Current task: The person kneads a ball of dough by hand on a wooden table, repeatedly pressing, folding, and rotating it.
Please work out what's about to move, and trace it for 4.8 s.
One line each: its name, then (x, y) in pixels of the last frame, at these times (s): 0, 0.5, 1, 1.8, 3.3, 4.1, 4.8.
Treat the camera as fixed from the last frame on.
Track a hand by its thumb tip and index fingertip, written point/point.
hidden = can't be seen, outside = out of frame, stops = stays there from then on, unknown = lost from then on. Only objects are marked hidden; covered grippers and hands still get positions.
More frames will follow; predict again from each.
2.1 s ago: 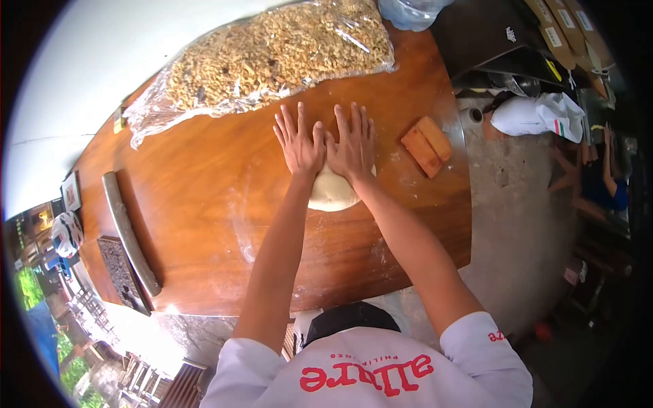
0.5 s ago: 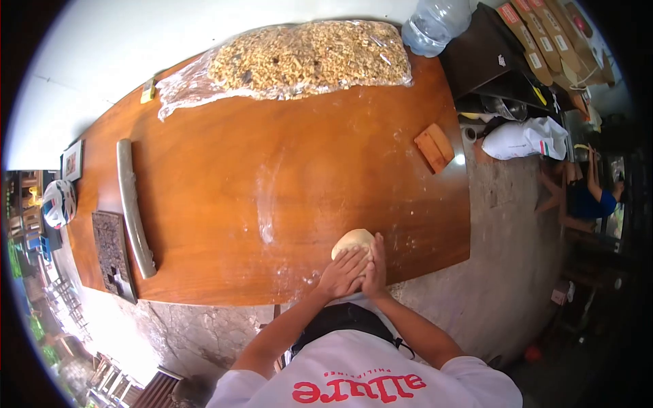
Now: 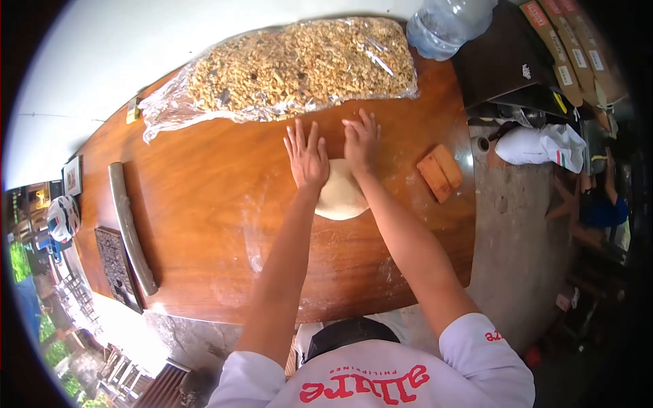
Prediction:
ball of pale dough: (341, 190) (314, 247) (318, 293) (330, 181) (348, 277) (363, 222) (320, 283)
left hand: (322, 141)/(314, 124) (300, 282)/(304, 273) (309, 306)/(303, 284) (313, 130)/(303, 114) (357, 294)/(357, 279) (342, 244)/(333, 217) (293, 281)/(290, 266)
right hand: (352, 128)/(352, 119) (294, 251)/(296, 228) (345, 306)/(344, 295) (341, 125)/(346, 109) (354, 285)/(363, 266) (393, 186)/(388, 175) (327, 284)/(329, 270)

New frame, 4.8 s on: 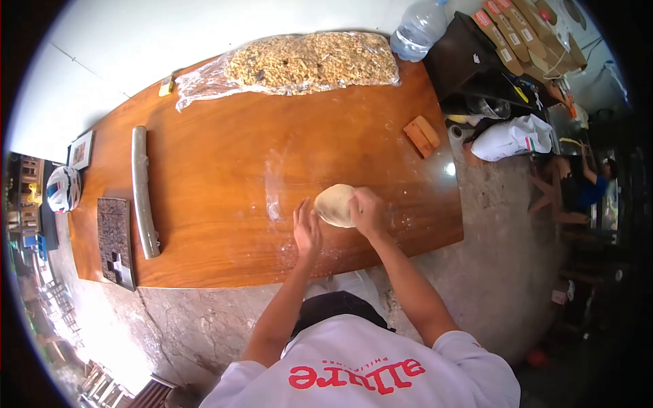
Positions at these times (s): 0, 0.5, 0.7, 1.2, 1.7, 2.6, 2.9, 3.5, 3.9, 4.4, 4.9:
ball of pale dough: (339, 205) (353, 197) (352, 156) (363, 145) (356, 197) (362, 139) (365, 144) (344, 211) (347, 214) (361, 210) (358, 150)
left hand: (313, 209)/(309, 201) (354, 199)/(352, 180) (345, 121)/(340, 107) (351, 162)/(343, 149) (347, 192)/(339, 179) (368, 108)/(354, 96) (365, 128)/(353, 121) (281, 242)/(288, 240) (341, 209)/(337, 196) (369, 210)/(371, 194) (336, 121)/(334, 113)
right hand: (346, 202)/(346, 194) (355, 198)/(363, 182) (358, 134)/(366, 121) (378, 111)/(372, 107) (358, 232)/(356, 214) (363, 107)/(369, 96) (400, 116)/(392, 113) (343, 245)/(340, 226) (359, 206)/(361, 193) (369, 203)/(375, 187) (366, 99)/(360, 93)

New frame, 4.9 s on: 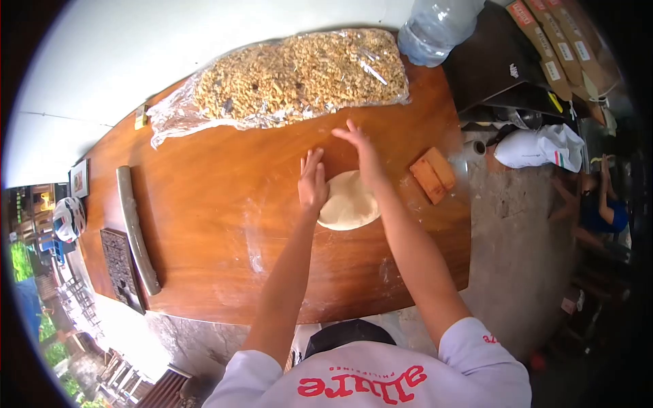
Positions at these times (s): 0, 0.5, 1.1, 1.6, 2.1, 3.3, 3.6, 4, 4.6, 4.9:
ball of pale dough: (348, 201) (335, 230) (321, 269) (342, 254) (349, 199) (345, 292) (344, 253) (347, 189) (327, 258) (325, 280)
left hand: (319, 166)/(320, 151) (320, 264)/(322, 248) (311, 248)/(310, 233) (351, 255)/(347, 229) (338, 169)/(337, 152) (349, 312)/(354, 295) (347, 246)/(352, 226) (325, 156)/(325, 142) (287, 262)/(288, 249) (311, 270)/(311, 255)
right hand: (358, 138)/(351, 125) (320, 217)/(333, 196) (315, 255)/(319, 238) (339, 263)/(353, 240) (360, 148)/(357, 135) (345, 305)/(356, 287) (346, 244)/(359, 225) (341, 137)/(343, 126) (320, 283)/(325, 261) (337, 292)/(340, 283)

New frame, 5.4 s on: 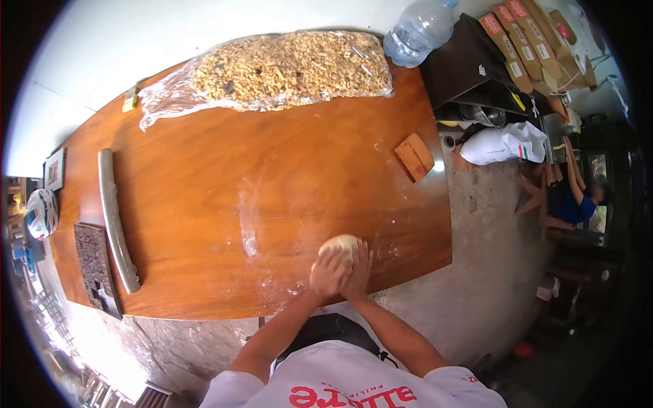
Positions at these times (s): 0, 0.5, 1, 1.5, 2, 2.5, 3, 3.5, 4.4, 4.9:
ball of pale dough: (341, 256) (334, 176) (331, 213) (330, 268) (333, 224) (336, 173) (319, 240) (340, 269) (340, 178) (307, 248)
left hand: (349, 272)/(349, 260) (315, 130)/(310, 118) (295, 238)/(299, 233) (329, 275)/(326, 254) (328, 197)/(325, 177) (319, 146)/(315, 134) (284, 253)/(280, 239) (345, 296)/(341, 270) (335, 155)/(329, 143) (280, 275)/(281, 268)
right hand: (343, 263)/(352, 246) (335, 125)/(342, 113) (320, 205)/(328, 184) (348, 286)/(349, 269) (330, 201)/(339, 181) (350, 115)/(342, 109) (310, 273)/(306, 249) (339, 278)/(343, 259) (369, 133)/(363, 128) (285, 263)/(280, 241)

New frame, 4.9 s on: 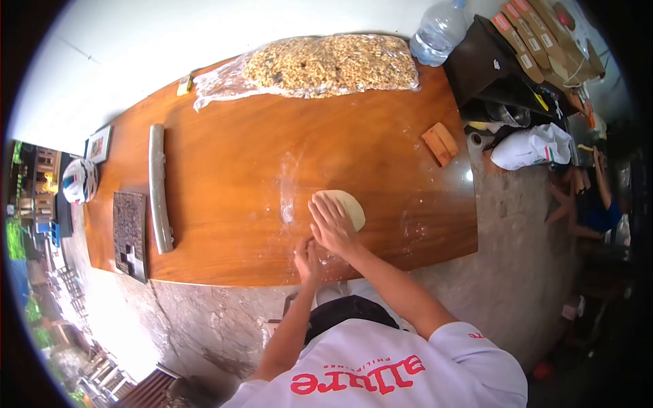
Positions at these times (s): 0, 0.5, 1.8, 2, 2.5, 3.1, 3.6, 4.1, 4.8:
ball of pale dough: (340, 211) (363, 232) (353, 193) (352, 223) (370, 232) (376, 154) (358, 183) (363, 241) (380, 155)
left hand: (312, 240)/(313, 236) (362, 247)/(362, 229) (312, 212)/(314, 206) (327, 207)/(325, 197) (370, 253)/(375, 238) (369, 107)/(362, 98) (321, 207)/(332, 203) (365, 265)/(363, 243) (372, 110)/(365, 99)
right hand: (318, 224)/(316, 202) (363, 253)/(363, 234) (335, 216)/(336, 193) (354, 270)/(345, 256) (373, 246)/(375, 226) (380, 105)/(383, 97) (354, 172)/(359, 160) (372, 275)/(374, 258) (385, 109)/(388, 99)

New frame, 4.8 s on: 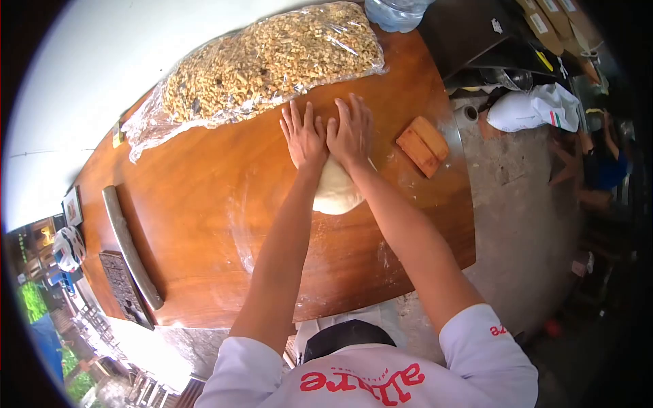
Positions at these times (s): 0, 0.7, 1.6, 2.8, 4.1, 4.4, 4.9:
ball of pale dough: (339, 183) (317, 248) (337, 220) (315, 270) (311, 230) (307, 274) (342, 262)
left hand: (320, 120)/(308, 104) (273, 251)/(278, 235) (323, 174)/(313, 155) (307, 255)/(299, 240) (289, 283)/(298, 265) (275, 266)/(272, 249) (342, 289)/(335, 262)
right hand: (336, 117)/(340, 99) (306, 272)/(304, 249) (341, 180)/(352, 158) (340, 296)/(344, 277) (294, 210)/(306, 200) (317, 311)/(307, 297) (334, 276)/(340, 251)

